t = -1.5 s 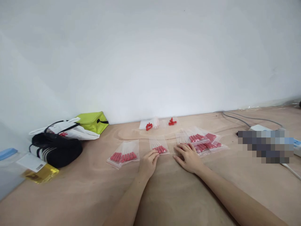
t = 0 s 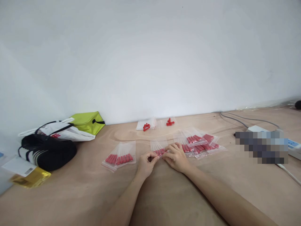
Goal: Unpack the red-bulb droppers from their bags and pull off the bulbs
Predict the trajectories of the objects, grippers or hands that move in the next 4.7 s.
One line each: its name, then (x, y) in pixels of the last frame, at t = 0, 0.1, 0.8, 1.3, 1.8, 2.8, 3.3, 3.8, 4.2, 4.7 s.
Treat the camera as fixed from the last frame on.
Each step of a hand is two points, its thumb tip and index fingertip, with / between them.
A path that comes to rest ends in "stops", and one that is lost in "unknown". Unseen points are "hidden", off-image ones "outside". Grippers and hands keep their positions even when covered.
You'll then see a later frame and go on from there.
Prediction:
clear zip bag: (159, 148) (159, 149) (159, 147) (158, 148) (159, 149) (158, 159) (158, 158) (158, 158) (158, 158) (154, 155)
left hand: (159, 156)/(159, 160) (159, 157)/(159, 160) (161, 157)/(164, 159) (159, 156)/(161, 159) (159, 156)/(160, 160) (160, 167)/(162, 156) (158, 165)/(158, 155) (158, 164)/(159, 156) (157, 164)/(158, 157) (155, 162)/(156, 156)
right hand: (164, 157)/(163, 157) (164, 156)/(163, 157) (168, 153)/(166, 156) (163, 158)/(162, 161) (162, 156)/(161, 160) (169, 162)/(168, 165) (168, 168)/(165, 155) (166, 166)/(167, 160) (169, 166)/(167, 164) (170, 158)/(172, 155)

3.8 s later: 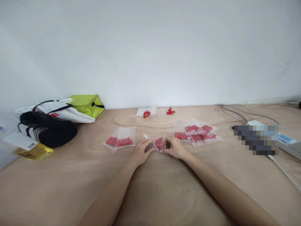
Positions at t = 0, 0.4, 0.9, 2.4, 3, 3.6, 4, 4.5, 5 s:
clear zip bag: (155, 144) (155, 143) (152, 140) (151, 140) (155, 149) (154, 148) (153, 148) (149, 140) (146, 135)
red-bulb dropper: hidden (160, 146) (164, 144) (164, 136) stops
bunch of red-bulb droppers: hidden hidden hidden hidden (160, 150) (165, 150) (174, 137) (170, 135) (169, 134)
left hand: (154, 149)/(156, 141) (154, 148)/(155, 143) (151, 147)/(153, 142) (151, 146)/(154, 147) (155, 156)/(157, 144) (155, 156)/(158, 145) (153, 150)/(156, 145) (148, 144)/(146, 140) (152, 139)/(151, 132)
right hand: (162, 151)/(163, 146) (164, 151)/(163, 149) (166, 143)/(168, 142) (170, 137)/(168, 137) (164, 155)/(166, 147) (168, 155)/(169, 150) (178, 136)/(179, 133) (171, 137)/(166, 136) (166, 142)/(164, 138)

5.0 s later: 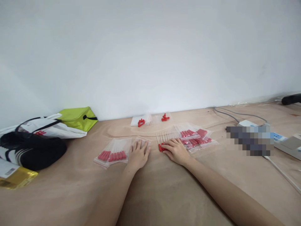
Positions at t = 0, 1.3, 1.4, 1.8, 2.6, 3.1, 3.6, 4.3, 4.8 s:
clear zip bag: (140, 147) (129, 151) stops
clear zip bag: (119, 151) (113, 152) (122, 148) (150, 152) (153, 151) (151, 152) (151, 152) (148, 156) (157, 166)
left hand: (149, 149)/(147, 142) (109, 150)/(108, 145) (116, 148)/(117, 143) (142, 151)/(144, 146) (153, 163)/(156, 164) (155, 162)/(155, 165) (154, 163)/(154, 166) (154, 158)/(156, 162) (153, 170)/(156, 157)
right hand: (163, 151)/(161, 147) (183, 146)/(182, 143) (181, 147)/(179, 145) (158, 163)/(156, 155) (162, 158)/(161, 155) (160, 159)/(158, 161) (163, 157)/(160, 160) (160, 166)/(159, 170) (171, 162)/(170, 164)

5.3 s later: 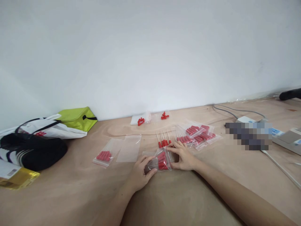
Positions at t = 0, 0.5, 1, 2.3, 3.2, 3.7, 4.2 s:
bunch of red-bulb droppers: hidden (161, 161) (163, 160) (179, 135) (172, 140) stops
bunch of red-bulb droppers: hidden hidden hidden (166, 167) (166, 167) (168, 165) (187, 142)
left hand: (154, 169)/(156, 158) (154, 167)/(155, 160) (154, 167)/(155, 160) (154, 168)/(157, 162) (154, 167)/(156, 162) (154, 167)/(156, 158) (150, 170)/(148, 156)
right hand: (169, 167)/(164, 150) (164, 168)/(161, 160) (164, 167)/(164, 161) (177, 137)/(178, 138) (172, 169)/(172, 163) (173, 169)/(172, 165) (189, 144)/(188, 141)

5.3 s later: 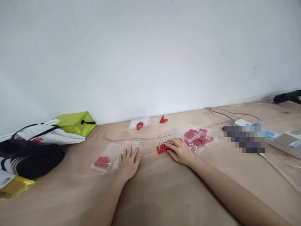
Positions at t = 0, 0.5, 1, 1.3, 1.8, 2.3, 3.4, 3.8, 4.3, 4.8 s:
clear zip bag: (105, 158) (117, 155) (129, 151) (164, 175) (166, 183) (161, 184) (159, 193) (161, 196) (161, 193) (162, 179)
right hand: (169, 150)/(164, 145) (175, 144)/(174, 143) (172, 151)/(171, 147) (171, 163)/(169, 151) (169, 171)/(168, 153) (168, 163)/(171, 166) (165, 169)/(170, 172) (166, 169)/(170, 176) (168, 165)/(169, 172) (171, 165)/(169, 167)

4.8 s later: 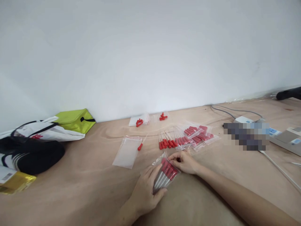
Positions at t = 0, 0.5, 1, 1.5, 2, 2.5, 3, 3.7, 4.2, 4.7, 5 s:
clear zip bag: (161, 175) (157, 167) (157, 164) (157, 164) (157, 164) (158, 164) (158, 164) (158, 164) (158, 165) (159, 165) (157, 169)
red-bulb dropper: (141, 145) (141, 145) (141, 145) (141, 145) (141, 145) (141, 145) (143, 140) (153, 143) stops
bunch of red-bulb droppers: hidden hidden (163, 165) (168, 164) (172, 162) (188, 136) (156, 139) (159, 143) stops
bunch of red-bulb droppers: hidden hidden hidden hidden (164, 160) (164, 160) (164, 160) (164, 160) (165, 160) (174, 161) (184, 153)
left hand: (163, 190)/(163, 164) (155, 176)/(161, 161) (154, 172)/(160, 161) (154, 172)/(160, 163) (155, 172)/(159, 164) (150, 161)/(152, 157) (143, 144)/(146, 143) (150, 156)/(153, 154) (154, 173)/(157, 159) (154, 174)/(156, 160) (153, 178)/(155, 166)
right hand: (170, 161)/(168, 163) (166, 169)/(168, 163) (169, 171)/(169, 164) (173, 169)/(172, 165) (177, 166)/(175, 163) (191, 137)/(190, 135) (156, 142)/(153, 142) (174, 154)/(174, 154) (169, 165)/(167, 159) (176, 167)/(174, 162) (187, 156)/(186, 152)

